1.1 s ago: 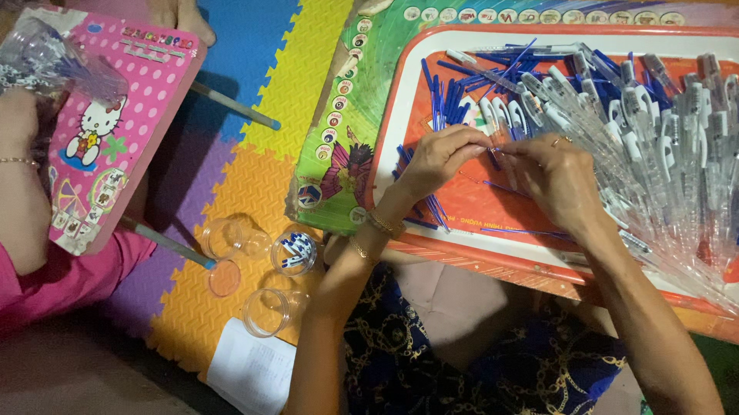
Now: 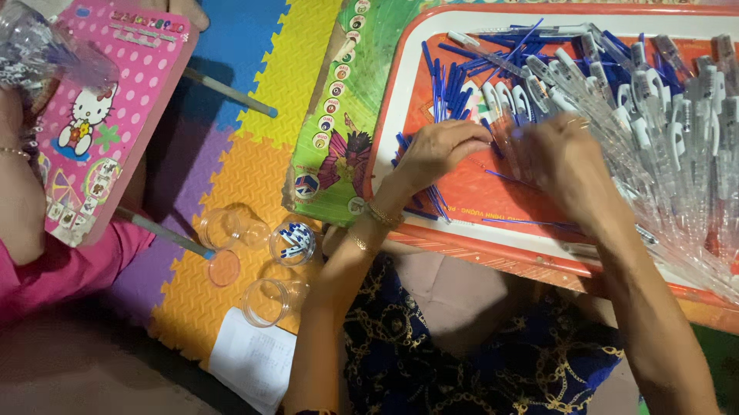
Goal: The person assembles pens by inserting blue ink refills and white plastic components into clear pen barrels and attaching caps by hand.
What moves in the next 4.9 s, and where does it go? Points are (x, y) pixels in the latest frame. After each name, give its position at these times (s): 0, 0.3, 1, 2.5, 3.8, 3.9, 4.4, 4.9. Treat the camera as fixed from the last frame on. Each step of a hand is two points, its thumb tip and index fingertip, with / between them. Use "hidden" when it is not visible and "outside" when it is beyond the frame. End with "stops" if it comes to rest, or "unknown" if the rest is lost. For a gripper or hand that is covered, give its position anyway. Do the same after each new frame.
thin blue ink refill: (517, 134) (549, 125) (531, 127) (396, 62) (469, 132) (469, 132) (452, 129) (476, 133)
clear pen barrel with white clip: (500, 129) (500, 129) (500, 129) (473, 135) (466, 124) (465, 123) (453, 121) (483, 123)
blue plastic pen tube: hidden hidden hidden (485, 140) (485, 140) (487, 142) (490, 137) (535, 89)
left hand: (486, 146)/(489, 141) (485, 143)/(491, 139) (490, 147)/(494, 140) (424, 87)/(425, 79) (454, 107)/(451, 68) (450, 104)/(454, 70) (450, 103)/(459, 70) (493, 96)/(508, 73)
right hand: (519, 147)/(518, 140) (574, 102)/(582, 104) (548, 111)/(553, 114) (506, 169)/(498, 148) (498, 142)/(492, 139) (498, 142)/(494, 136) (500, 160)/(500, 137) (539, 78)/(542, 75)

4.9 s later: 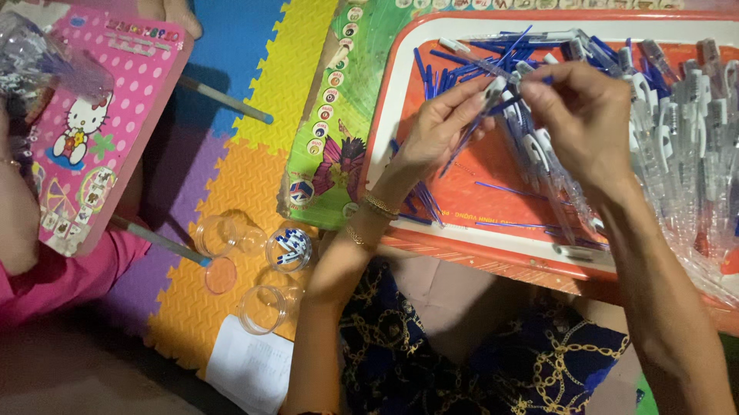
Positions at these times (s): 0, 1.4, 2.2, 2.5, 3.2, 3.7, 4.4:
thin blue ink refill: (465, 138) (476, 149) (464, 148) (466, 154) (472, 162) (472, 166) (471, 157)
clear pen barrel with white clip: (471, 129) (481, 141) (469, 138) (473, 145) (480, 154) (479, 158) (477, 149)
blue plastic pen tube: (520, 96) (540, 81) (527, 84) (534, 94) (540, 92) (535, 92) hidden
left hand: (480, 102)/(495, 80) (485, 126)/(501, 103) (475, 117)/(486, 91) (485, 122)/(502, 97) (492, 138)/(511, 110) (489, 133)/(510, 113) (486, 124)/(505, 107)
right hand: (524, 85)/(526, 82) (548, 66)/(549, 78) (546, 79)/(538, 72) (531, 88)/(527, 87) (542, 74)/(532, 76) (530, 80)/(549, 67) (520, 89)/(523, 81)

